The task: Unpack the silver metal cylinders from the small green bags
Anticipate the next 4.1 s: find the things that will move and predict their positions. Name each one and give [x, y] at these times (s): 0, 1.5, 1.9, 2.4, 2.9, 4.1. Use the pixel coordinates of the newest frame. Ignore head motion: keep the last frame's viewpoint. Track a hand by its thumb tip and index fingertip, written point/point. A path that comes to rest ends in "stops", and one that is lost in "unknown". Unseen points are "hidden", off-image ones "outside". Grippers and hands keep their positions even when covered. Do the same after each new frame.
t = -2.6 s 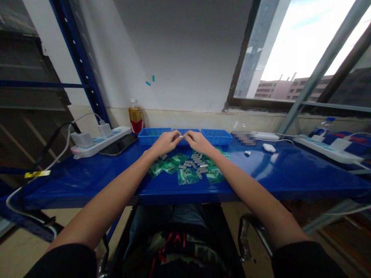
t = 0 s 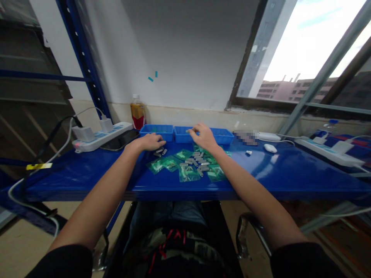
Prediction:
silver metal cylinder: hidden [177, 135] [179, 132] [201, 129] hidden hidden
silver metal cylinder: hidden hidden hidden [169, 152] [175, 139] [180, 138]
left hand: [167, 142]/[164, 144] [179, 137]/[178, 134] [178, 134]/[177, 136] [168, 153]/[168, 150] [176, 141]/[175, 140] [180, 138]/[179, 137]
right hand: [190, 131]/[192, 136] [178, 138]/[179, 140] [179, 137]/[179, 134] [199, 128]/[201, 131] [190, 134]/[191, 133] [180, 134]/[184, 141]

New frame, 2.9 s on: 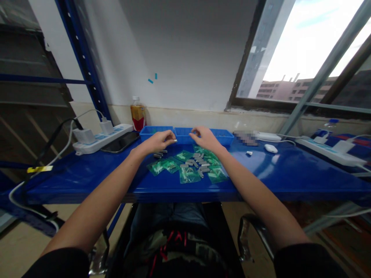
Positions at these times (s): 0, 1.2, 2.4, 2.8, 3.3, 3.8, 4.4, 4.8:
silver metal cylinder: hidden hidden hidden hidden hidden hidden [170, 152] [176, 141]
left hand: [175, 143]/[174, 141] [179, 139]/[178, 138] [167, 151]/[166, 151] [179, 138]/[179, 136] [180, 138]/[180, 132] [173, 139]/[173, 141] [170, 153]/[170, 152] [176, 142]/[176, 137]
right hand: [190, 135]/[191, 134] [180, 135]/[184, 142] [196, 132]/[200, 135] [177, 142]/[180, 139] [182, 135]/[183, 138] [183, 134]/[185, 135] [194, 132]/[196, 131] [178, 146]/[176, 141]

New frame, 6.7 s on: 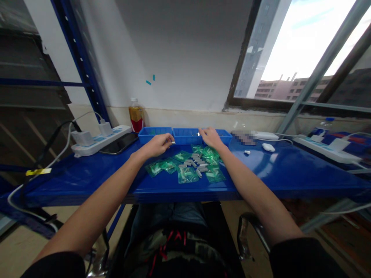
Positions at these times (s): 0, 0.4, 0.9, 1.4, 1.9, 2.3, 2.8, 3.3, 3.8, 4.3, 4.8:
silver metal cylinder: [173, 143] [174, 139] [176, 138] [178, 138] [202, 130] hidden hidden hidden hidden hidden hidden
silver metal cylinder: hidden hidden hidden hidden [182, 163] [182, 158] [175, 139] [176, 139] [178, 136] [198, 129] [202, 130]
left hand: [172, 144]/[173, 143] [173, 139]/[173, 139] [176, 141]/[175, 137] [178, 141]/[176, 144] [183, 163]/[181, 164] [182, 160]/[180, 160] [175, 140]/[174, 142] [175, 137]/[173, 143] [175, 137]/[175, 140] [180, 146]/[180, 144] [187, 164]/[186, 163]
right hand: [199, 130]/[200, 136] [186, 136]/[187, 133] [178, 139]/[179, 139] [179, 138]/[181, 140] [201, 131]/[202, 132] [200, 131]/[202, 133] [178, 142]/[178, 138] [177, 141]/[178, 140] [177, 140]/[178, 137] [196, 129]/[199, 133] [201, 131]/[203, 134]

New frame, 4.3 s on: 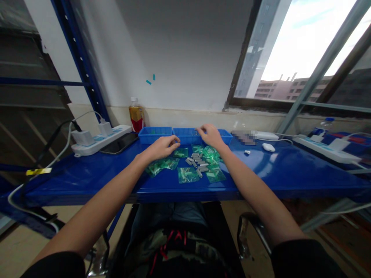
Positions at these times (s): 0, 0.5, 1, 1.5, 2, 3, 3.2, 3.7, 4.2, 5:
silver metal cylinder: [189, 162] [188, 162] [183, 147] [177, 138] [180, 136] [202, 131] hidden hidden hidden hidden
silver metal cylinder: hidden hidden hidden hidden hidden [192, 152] [190, 148] [187, 145] [180, 138] [187, 139]
left hand: [180, 145]/[180, 144] [187, 164]/[187, 162] [182, 149]/[180, 150] [178, 138]/[176, 141] [177, 136]/[177, 141] [191, 153]/[191, 154] [189, 149]/[188, 150] [186, 146]/[184, 147] [181, 134]/[179, 143] [189, 144]/[184, 144]
right hand: [197, 129]/[199, 133] [202, 131]/[203, 133] [195, 130]/[196, 134] [179, 140]/[180, 140] [179, 140]/[179, 137] [201, 132]/[202, 133] [201, 133]/[202, 134] [201, 128]/[202, 131] [181, 139]/[181, 138] [186, 131]/[184, 136]

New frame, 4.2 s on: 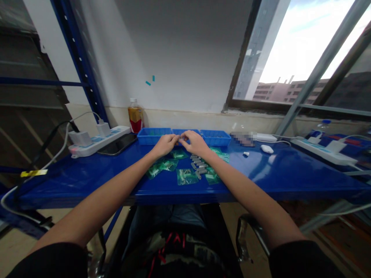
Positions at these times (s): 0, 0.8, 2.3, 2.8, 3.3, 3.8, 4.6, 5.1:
silver metal cylinder: hidden hidden [192, 165] [187, 149] [180, 139] [180, 138] [198, 131] [201, 132]
left hand: [180, 136]/[178, 144] [188, 146]/[184, 145] [190, 167]/[190, 165] [185, 149]/[184, 151] [179, 136]/[177, 144] [181, 139]/[181, 139] [189, 156]/[193, 153] [187, 159]/[187, 157]
right hand: [180, 141]/[180, 140] [185, 133]/[183, 137] [200, 132]/[201, 134] [200, 131]/[201, 133] [182, 141]/[182, 140] [183, 137]/[184, 143] [198, 131]/[200, 133] [199, 133]/[200, 134]

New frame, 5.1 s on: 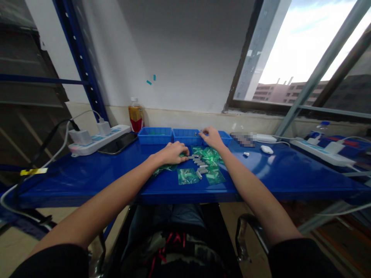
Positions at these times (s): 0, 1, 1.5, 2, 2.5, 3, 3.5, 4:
silver metal cylinder: [190, 158] [180, 141] [179, 139] [180, 139] [190, 131] [201, 131] hidden hidden
silver metal cylinder: hidden hidden hidden hidden hidden [191, 156] [181, 140] [180, 137]
left hand: [188, 159]/[187, 157] [179, 139]/[178, 142] [179, 138]/[177, 141] [181, 140]/[180, 139] [183, 142]/[183, 144] [190, 158]/[191, 155] [181, 140]/[179, 146] [182, 140]/[182, 138]
right hand: [199, 133]/[201, 134] [181, 143]/[181, 142] [180, 143]/[181, 142] [182, 138]/[185, 144] [190, 133]/[192, 136] [200, 132]/[201, 133] [186, 140]/[184, 137] [184, 137]/[184, 142]

